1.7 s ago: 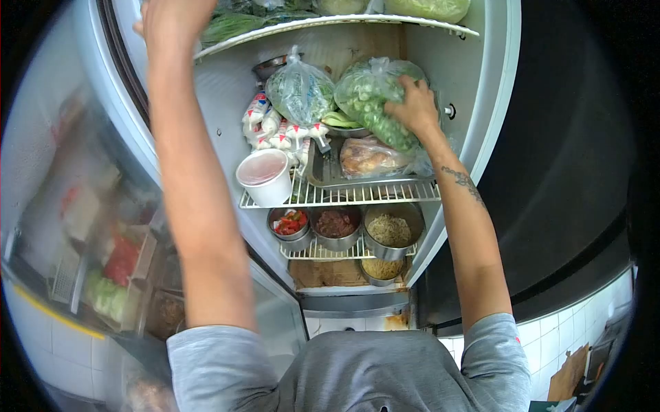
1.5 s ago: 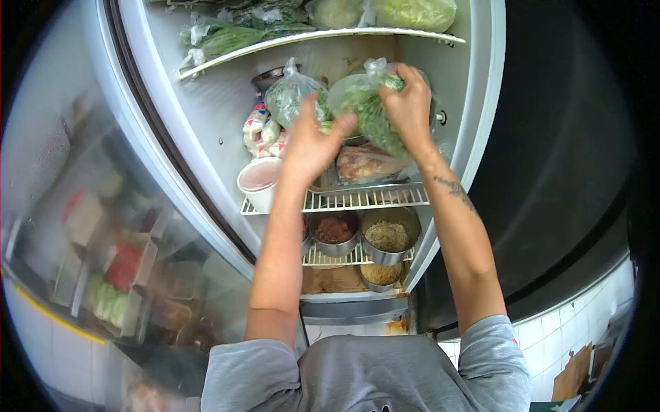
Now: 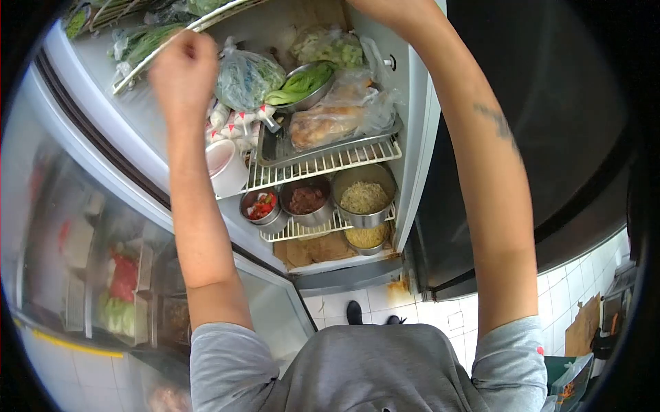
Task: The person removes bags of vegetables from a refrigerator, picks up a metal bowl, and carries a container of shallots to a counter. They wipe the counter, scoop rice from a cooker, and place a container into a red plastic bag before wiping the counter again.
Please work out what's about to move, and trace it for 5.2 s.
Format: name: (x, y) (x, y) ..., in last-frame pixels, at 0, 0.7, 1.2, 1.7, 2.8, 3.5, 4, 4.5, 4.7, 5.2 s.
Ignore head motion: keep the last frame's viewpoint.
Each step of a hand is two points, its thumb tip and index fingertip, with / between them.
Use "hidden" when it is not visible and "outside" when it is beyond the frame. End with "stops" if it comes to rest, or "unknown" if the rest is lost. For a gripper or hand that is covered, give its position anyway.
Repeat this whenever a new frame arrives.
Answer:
knotted bluish bag of chopped greens: (247, 79) (225, 67) (106, 77) (168, 28) hidden hidden hidden hidden hidden hidden
left hand: (212, 35)/(201, 39) (200, 70)/(184, 68) (42, 80)/(39, 79) (151, 5)/(113, 26) (603, 339)/(608, 328) (592, 279)/(592, 279) (583, 258)/(580, 257) (620, 235)/(617, 234) (612, 234)/(608, 232) (599, 169)/(595, 176)
right hand: outside (235, 20)/(217, 14) outside (271, 14)/outside (603, 315)/(600, 304) (576, 359)/(572, 364) (612, 283)/(611, 283) (592, 323)/(590, 326) (605, 300)/(603, 303) (610, 249)/(608, 250)

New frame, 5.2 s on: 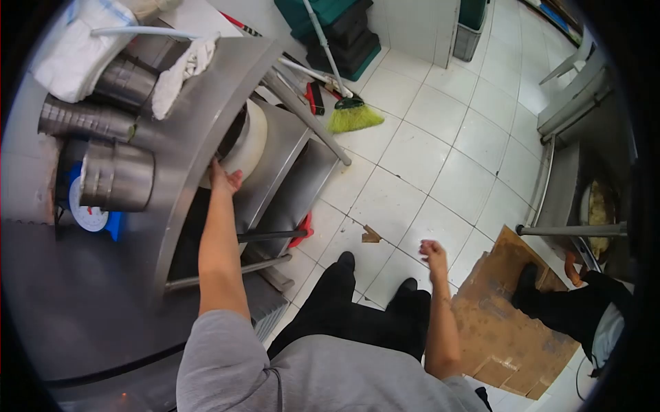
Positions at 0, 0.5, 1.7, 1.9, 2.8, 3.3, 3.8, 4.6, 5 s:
perforated steel bowl: (233, 132) (278, 162) (496, 366) outside hidden hidden hidden hidden hidden
left hand: (213, 156)/(229, 169) (259, 197)/(257, 197) (347, 302)/(351, 298) (371, 252)/(367, 244) (547, 380)/(547, 376) unknown
right hand: (424, 244)/(421, 243) (379, 224)/(375, 220) (473, 393)/(504, 389) outside unknown

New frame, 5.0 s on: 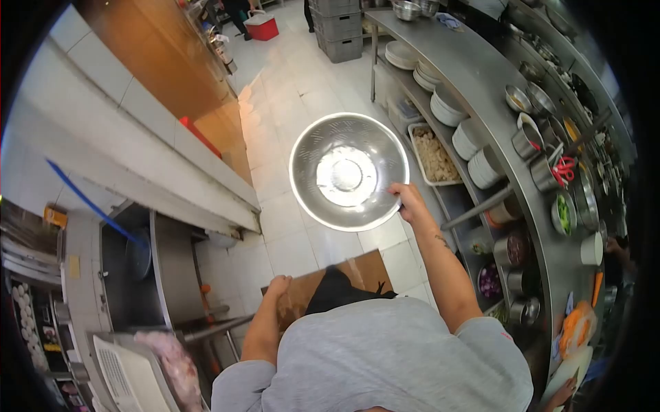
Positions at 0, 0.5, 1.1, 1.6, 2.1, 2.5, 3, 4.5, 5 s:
perforated steel bowl: (349, 172) (335, 86) (343, 43) (355, 25) (355, 22) (372, 13) (406, 19) (286, 1) outside
blue cloth: (449, 21) (449, 21) (449, 21) (449, 21) (450, 23) (444, 29) (420, 23) hidden hidden
left hand: (291, 276)/(287, 282) (292, 131)/(294, 143) (305, 44)/(316, 54) (332, 23)/(334, 26) (337, 20)/(336, 25) (351, 12)/(351, 15) (393, 17)/(397, 22) (275, 3)/(275, 7) (266, 10)/(268, 12)
right hand: (391, 189)/(388, 186) (366, 94)/(366, 97) (366, 43)/(367, 49) (413, 6)/(411, 11) (452, 21)/(456, 18) (448, 30)/(453, 30) (419, 28)/(420, 23) outside/(303, 2) outside

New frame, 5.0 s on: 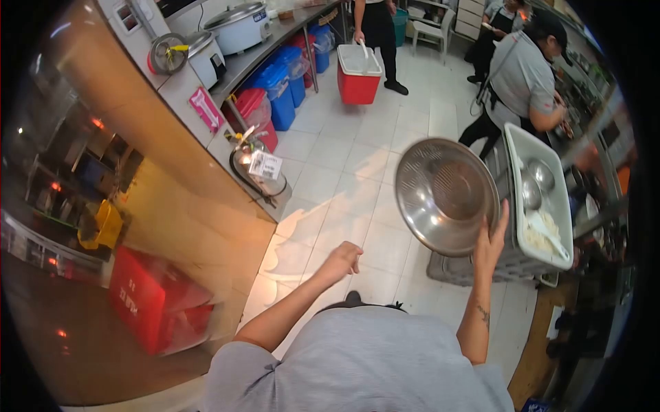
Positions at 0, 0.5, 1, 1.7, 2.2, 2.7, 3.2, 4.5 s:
perforated steel bowl: (447, 196) (415, 101) (325, 63) (315, 26) (300, 18) (307, 12) outside (358, 2)
left hand: (356, 249)/(360, 252) (379, 130)/(375, 132) (311, 77)/(312, 83) (305, 31)/(306, 36) (292, 22)/(292, 27) (297, 16)/(298, 20) outside/(327, 3) outside/(316, 1)
right hand: (486, 217)/(501, 201) (445, 105)/(451, 100) (351, 52)/(350, 54) (334, 37)/(336, 38) (349, 54)/(356, 55) (331, 34)/(331, 38) outside/(348, 2) (366, 2)/(368, 3)

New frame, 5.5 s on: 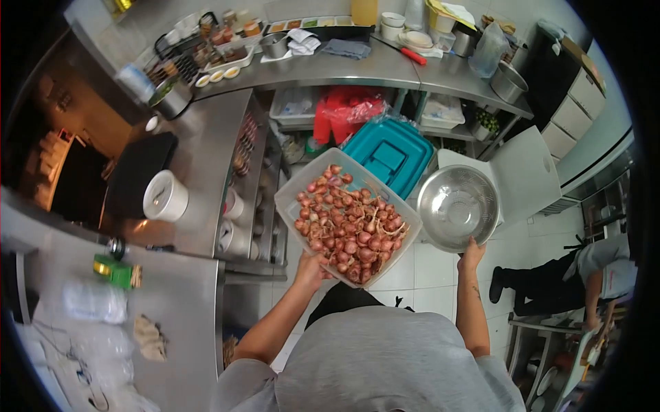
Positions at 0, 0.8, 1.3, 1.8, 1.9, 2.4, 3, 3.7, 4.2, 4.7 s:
perforated steel bowl: (458, 208) (406, 146) (405, 138) hidden hidden hidden hidden (369, 141) stops
clear plastic container of shallots: (348, 218) (364, 164) (327, 167) stops
white lidded paper tub: (165, 197) (165, 197) (165, 197) (165, 197) (165, 197) (168, 190) (159, 186) (123, 329) (125, 349) (125, 349)
beige wiping rag: (150, 337) (150, 337) (150, 337) (150, 337) (150, 337) (150, 337) (152, 337) (202, 392) (201, 382) (170, 231)
black marker pen: (160, 248) (160, 248) (160, 248) (160, 248) (160, 248) (160, 248) (160, 248) (160, 248) (154, 248) (144, 222)
left hand: (327, 257)/(328, 242) (356, 190)/(338, 196) (358, 299)/(356, 301) (315, 339)/(318, 344) (292, 353)/(294, 355) (221, 322)/(223, 326) (140, 344)/(134, 342) (195, 390)/(178, 385) (195, 374)/(177, 368) (177, 224)/(169, 216)
right hand: (471, 235)/(477, 230) (428, 150)/(424, 157) (406, 128)/(410, 130) (213, 254)/(204, 245) (195, 237)/(187, 229) (169, 172)/(172, 172) (165, 169)/(160, 163) (125, 317)/(117, 309) (163, 247)/(156, 239) (150, 223)/(148, 220)

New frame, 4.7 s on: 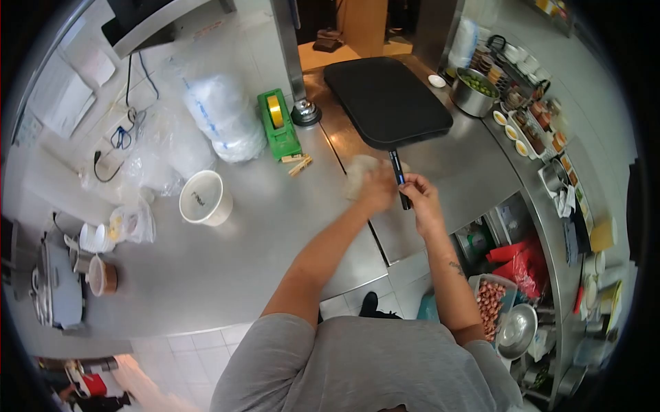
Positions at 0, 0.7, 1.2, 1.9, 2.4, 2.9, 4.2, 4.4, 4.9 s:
beige wiping rag: (366, 176) (219, 270) (311, 203) (404, 214) (228, 267) (165, 265) (129, 307) stops
black marker pen: (399, 179) (247, 168) (247, 168) (247, 168) (247, 168) (247, 168) (247, 168) (247, 168) hidden
wooden clothespins: (298, 164) (289, 158) (353, 173) (437, 193) (281, 196) (265, 162) (185, 214) stops
left hand: (391, 195)/(393, 179) (227, 273)/(218, 256) (330, 196)/(326, 171) (423, 218)/(423, 192) (238, 264)/(228, 244) (172, 269)/(161, 254) unknown
right hand: (401, 187)/(399, 179) (290, 175)/(288, 158) (350, 176)/(352, 173) (426, 185)/(424, 187) (261, 205)/(262, 199) (237, 169)/(242, 157) (331, 207)/(326, 201) (291, 181)/(254, 177) outside

